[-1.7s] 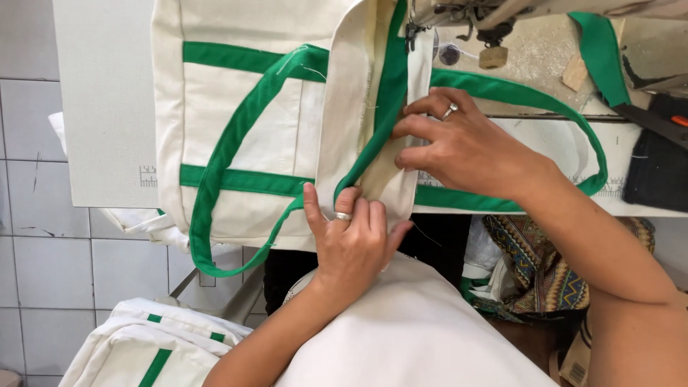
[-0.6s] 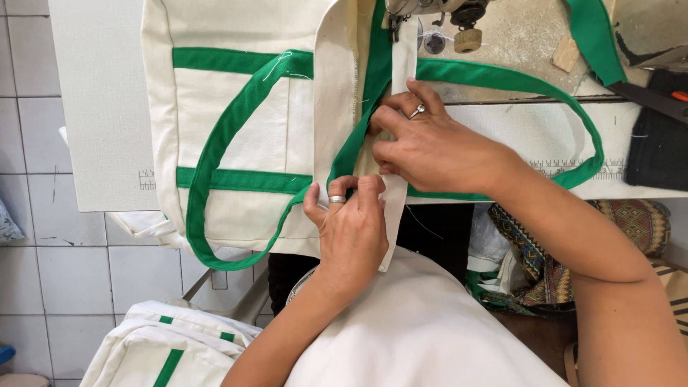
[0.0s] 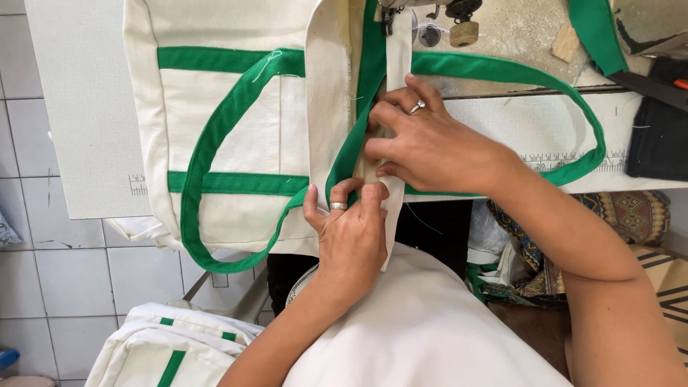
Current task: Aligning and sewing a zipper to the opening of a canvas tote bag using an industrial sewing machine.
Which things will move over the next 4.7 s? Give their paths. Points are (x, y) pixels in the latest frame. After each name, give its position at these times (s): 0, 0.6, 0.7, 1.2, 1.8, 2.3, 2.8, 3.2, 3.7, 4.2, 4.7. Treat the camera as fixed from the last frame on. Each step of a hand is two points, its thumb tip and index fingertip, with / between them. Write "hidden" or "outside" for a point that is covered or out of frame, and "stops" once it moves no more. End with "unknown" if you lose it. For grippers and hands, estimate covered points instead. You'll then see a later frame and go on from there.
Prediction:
white canvas tote bag with green straps: (277, 129) (280, 117) (279, 117) (278, 114) (276, 112) (274, 116) (274, 115) stops
left hand: (381, 211)/(384, 197) (378, 209)/(379, 213) (356, 192)/(370, 184) (365, 177)/(353, 144) (363, 203)/(370, 171) (379, 226)/(382, 183) (372, 216)/(378, 192) (366, 202)/(375, 189) (372, 167)/(381, 149) (372, 171)/(382, 139) (375, 166)/(385, 129)
right hand: (380, 180)/(379, 162) (394, 196)/(377, 177) (398, 192)/(379, 183) (384, 190)/(385, 193) (387, 178)/(385, 191) (395, 181)/(393, 191) (389, 181)/(389, 190) (390, 179)/(392, 188) (396, 184)/(398, 193) (391, 184)/(395, 192) (383, 179)/(383, 187)

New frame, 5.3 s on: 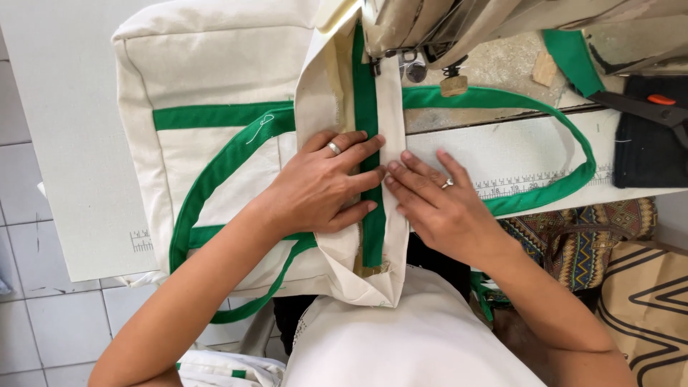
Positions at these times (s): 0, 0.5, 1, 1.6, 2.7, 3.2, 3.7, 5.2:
white canvas tote bag with green straps: (271, 154) (272, 152) (270, 137) (266, 111) (272, 98) (269, 98) (265, 97) (271, 92)
left hand: (374, 203)/(385, 172) (372, 210)/(386, 174) (368, 189)/(387, 155) (364, 160)/(386, 122) (383, 257)/(377, 224) (395, 223)/(386, 183) (397, 220)/(387, 176) (370, 180)/(367, 179)
right hand: (398, 202)/(388, 185) (387, 204)/(386, 186) (388, 181)/(387, 166) (381, 154)/(383, 135) (395, 172)/(376, 162) (405, 172)/(387, 162) (404, 171)/(400, 170) (393, 201)/(389, 196)

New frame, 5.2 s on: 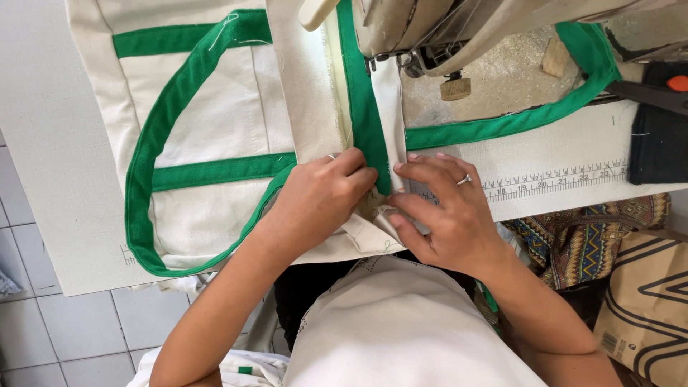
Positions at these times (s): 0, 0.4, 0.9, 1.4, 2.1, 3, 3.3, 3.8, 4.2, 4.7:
left hand: (366, 185)/(363, 184) (368, 178)/(365, 180) (368, 169)/(366, 175) (362, 181)/(362, 199) (363, 167)/(366, 161) (369, 161)/(359, 180) (369, 168)/(363, 190) (391, 226)/(368, 198) (385, 236)/(377, 187) (371, 176)/(370, 193)
right hand: (390, 210)/(387, 204) (383, 178)/(387, 174) (388, 168)/(391, 179) (395, 173)/(392, 182) (383, 173)/(387, 133) (388, 169)/(389, 170) (386, 167)/(395, 179) (424, 198)/(400, 190) (412, 201)/(391, 202) (393, 199)/(389, 201)

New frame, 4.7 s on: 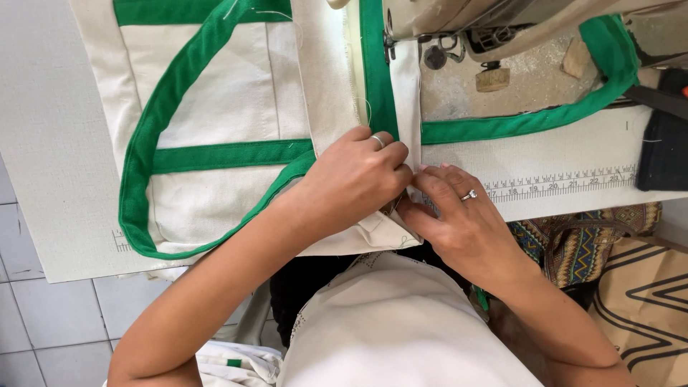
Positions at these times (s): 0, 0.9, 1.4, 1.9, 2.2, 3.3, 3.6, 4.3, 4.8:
white canvas tote bag with green straps: (267, 80) (270, 82) (271, 81) (273, 81) (275, 82) (274, 82) (276, 83) (270, 83) (266, 95)
left hand: (383, 171)/(381, 189) (396, 216)/(383, 197) (401, 218)/(387, 204) (389, 235)/(394, 194) (382, 250)/(384, 201) (399, 220)/(402, 175) (397, 202)/(391, 192) (403, 237)/(397, 196) (400, 245)/(382, 215)
right hand: (408, 196)/(404, 198) (426, 225)/(397, 215) (422, 195)/(414, 189) (404, 185)/(423, 185) (411, 189)/(420, 189) (418, 222)/(403, 209) (423, 226)/(395, 217) (424, 235)/(397, 220) (415, 220)/(397, 199)

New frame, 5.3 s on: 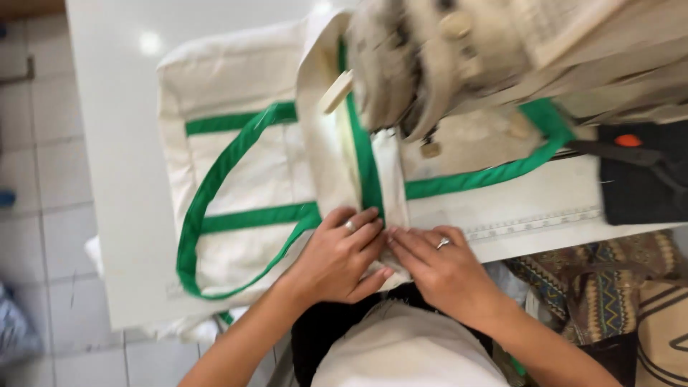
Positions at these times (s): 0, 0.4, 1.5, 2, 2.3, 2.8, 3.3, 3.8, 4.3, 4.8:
white canvas tote bag with green straps: (288, 161) (287, 160) (287, 161) (288, 160) (287, 160) (285, 160) (287, 158) (284, 149) (279, 130) (276, 108)
left hand: (393, 271)/(384, 236) (388, 266)/(384, 230) (387, 263)/(381, 233) (385, 267)/(384, 230) (385, 269)/(383, 229) (383, 256)/(385, 228) (389, 214)/(388, 197) (383, 209)/(386, 188) (381, 181)/(381, 164) (376, 160)/(361, 146)
right hand: (406, 261)/(387, 243) (404, 250)/(389, 246) (407, 251)/(390, 240) (404, 251)/(392, 239) (400, 251)/(390, 240) (400, 252)/(395, 252) (407, 250)/(395, 246) (410, 240)/(392, 231) (409, 213)/(388, 207) (402, 188)/(384, 182)

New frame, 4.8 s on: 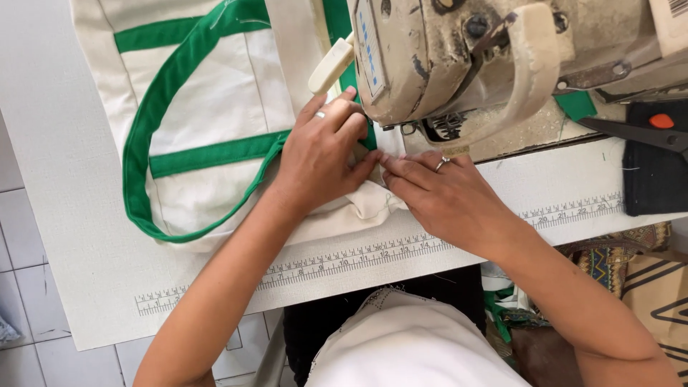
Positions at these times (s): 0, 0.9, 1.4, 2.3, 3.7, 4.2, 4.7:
white canvas tote bag with green straps: (252, 86) (240, 50) (244, 42) (208, 124) (233, 138) (231, 143) (226, 141)
left hand: (377, 151)/(359, 133) (351, 113)/(354, 92) (352, 127)/(348, 71) (348, 257)/(328, 248) (383, 224)/(377, 217) (362, 227)/(363, 234) (359, 215)/(348, 233)
right hand: (408, 183)/(386, 176) (405, 145)/(386, 139) (403, 148)/(385, 134) (446, 114)/(443, 100) (385, 145)/(381, 139) (372, 160)/(373, 149) (369, 161)/(372, 151)

